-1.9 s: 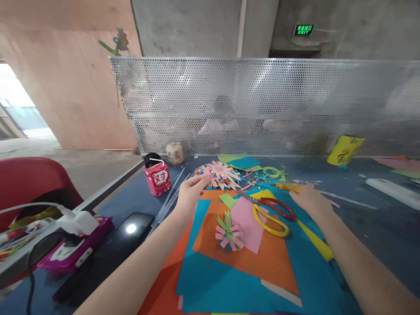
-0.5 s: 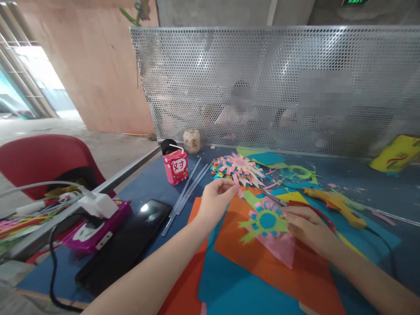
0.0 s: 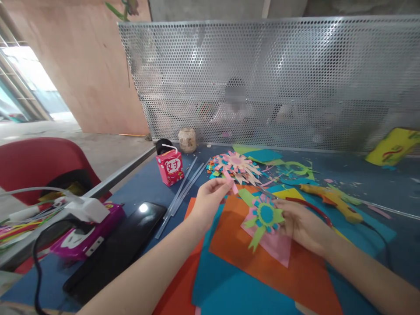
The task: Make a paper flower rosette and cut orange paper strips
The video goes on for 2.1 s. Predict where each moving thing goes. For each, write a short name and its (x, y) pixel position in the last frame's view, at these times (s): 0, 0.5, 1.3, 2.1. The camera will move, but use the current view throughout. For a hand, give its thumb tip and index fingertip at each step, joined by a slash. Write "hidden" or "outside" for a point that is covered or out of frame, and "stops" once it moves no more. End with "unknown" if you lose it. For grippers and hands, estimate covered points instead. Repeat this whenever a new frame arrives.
pink, blue and green paper rosette: (265, 214) (266, 219) (275, 204) (288, 206)
small pink paper strip: (231, 182) (257, 207) (232, 181) (251, 200)
left hand: (235, 180)/(232, 187) (261, 205)/(251, 208) (236, 181)/(232, 185) (255, 199)/(252, 206)
right hand: (273, 205)/(271, 206) (271, 202)/(269, 210) (271, 210)/(278, 205) (285, 218)/(284, 201)

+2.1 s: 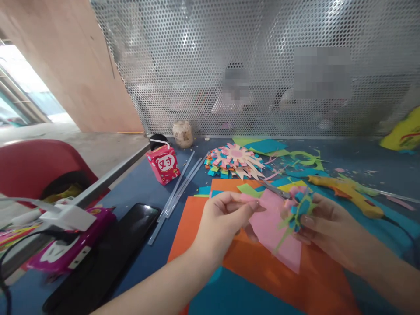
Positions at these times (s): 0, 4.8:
small pink paper strip: (253, 200) (255, 224)
left hand: (258, 199)/(254, 208) (267, 224)/(253, 203)

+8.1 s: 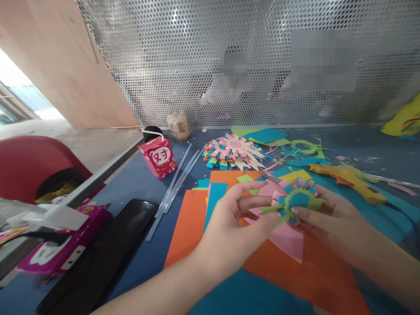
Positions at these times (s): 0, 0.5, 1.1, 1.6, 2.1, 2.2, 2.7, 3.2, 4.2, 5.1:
pink, blue and green paper rosette: (299, 201) (293, 197) (289, 202) (297, 201) (295, 199) (296, 199) (298, 198) (300, 190) (274, 220) (267, 226)
small pink paper strip: hidden hidden hidden hidden hidden hidden hidden (263, 197) (253, 183) (261, 186)
left hand: (285, 214)/(266, 188) (270, 215)/(266, 186) (268, 208)/(265, 193) (275, 206)/(266, 195) (275, 204)/(263, 192) (275, 204)/(262, 192) (273, 202)/(257, 191) (265, 196)/(251, 188) (249, 183)/(243, 173) (254, 188)/(248, 178)
right hand: (287, 212)/(289, 192) (281, 202)/(280, 193) (283, 206)/(271, 185) (296, 213)/(292, 200) (289, 202)/(287, 190) (292, 200)/(289, 187) (297, 196)/(291, 181) (302, 191)/(296, 177) (308, 237)/(283, 234) (271, 222)/(266, 183)

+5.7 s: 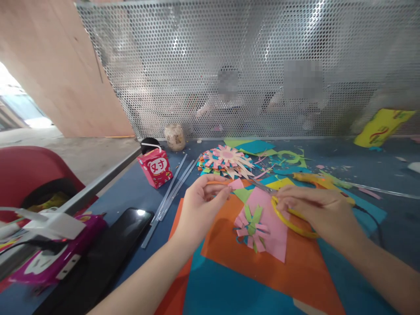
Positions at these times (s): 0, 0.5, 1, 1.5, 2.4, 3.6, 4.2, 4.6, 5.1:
small pink paper strip: (236, 185) (241, 191) (256, 207) (262, 216) (254, 213) (257, 220) stops
left hand: (233, 187)/(227, 182) (239, 191)/(232, 186) (252, 205)/(246, 201) (261, 220)/(254, 207) (253, 213)/(241, 189) (257, 223)/(244, 195) (262, 223)/(247, 189) (255, 220)/(248, 191) (256, 218)/(246, 188)
right hand: (279, 199)/(276, 202) (335, 165)/(334, 150) (266, 211)/(262, 207) (265, 213)/(269, 222) (262, 216)/(268, 224) (262, 223)/(257, 230) (267, 217)/(251, 221) (267, 220)/(253, 229) (267, 221)/(255, 231)

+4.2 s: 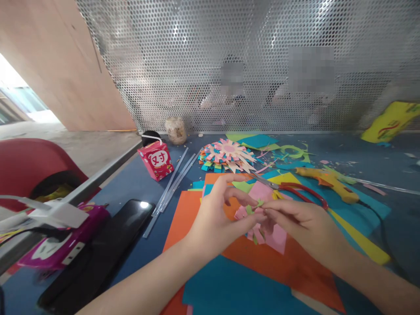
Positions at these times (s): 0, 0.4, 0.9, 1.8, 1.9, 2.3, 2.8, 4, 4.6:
small pink paper strip: (260, 211) (259, 212) (260, 213) (259, 207) (259, 207) (260, 198) (261, 194) (262, 205) (265, 193)
left hand: (262, 216)/(248, 182) (255, 213)/(249, 184) (257, 211)/(247, 182) (255, 208)/(245, 182) (255, 207)/(245, 182) (249, 196)/(238, 178) (247, 202)/(242, 182) (256, 202)/(244, 189) (253, 200)/(244, 189)
right hand: (268, 210)/(251, 214) (267, 213)/(253, 222) (267, 214)/(255, 224) (269, 210)/(259, 214) (268, 209)/(260, 213) (270, 199)/(265, 204) (278, 195)/(278, 198) (264, 205)/(260, 210) (274, 199)/(273, 202)

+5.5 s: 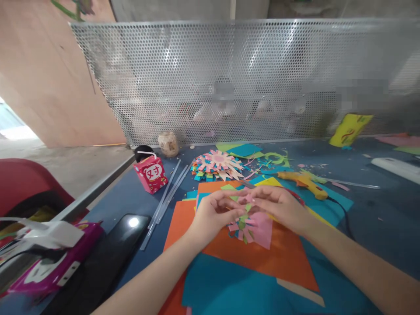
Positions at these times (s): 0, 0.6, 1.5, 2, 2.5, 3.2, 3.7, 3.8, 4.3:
small pink paper strip: (247, 199) (240, 202) (235, 191) (237, 192) (235, 199) (235, 200) (255, 161) (261, 156) hidden
left hand: (249, 212)/(242, 195) (215, 184)/(205, 182) (232, 206)/(234, 180) (220, 185)/(214, 172) (230, 196)/(225, 181) (224, 193)/(222, 184) (221, 194)/(220, 186) (222, 194)/(221, 189) (227, 190)/(214, 192)
right hand: (249, 199)/(247, 200) (244, 201)/(243, 202) (238, 197)/(238, 196) (238, 194)/(238, 194) (238, 201)/(237, 202) (241, 200)/(240, 201) (256, 160)/(256, 164) (257, 151)/(257, 150) (224, 197)/(217, 196)

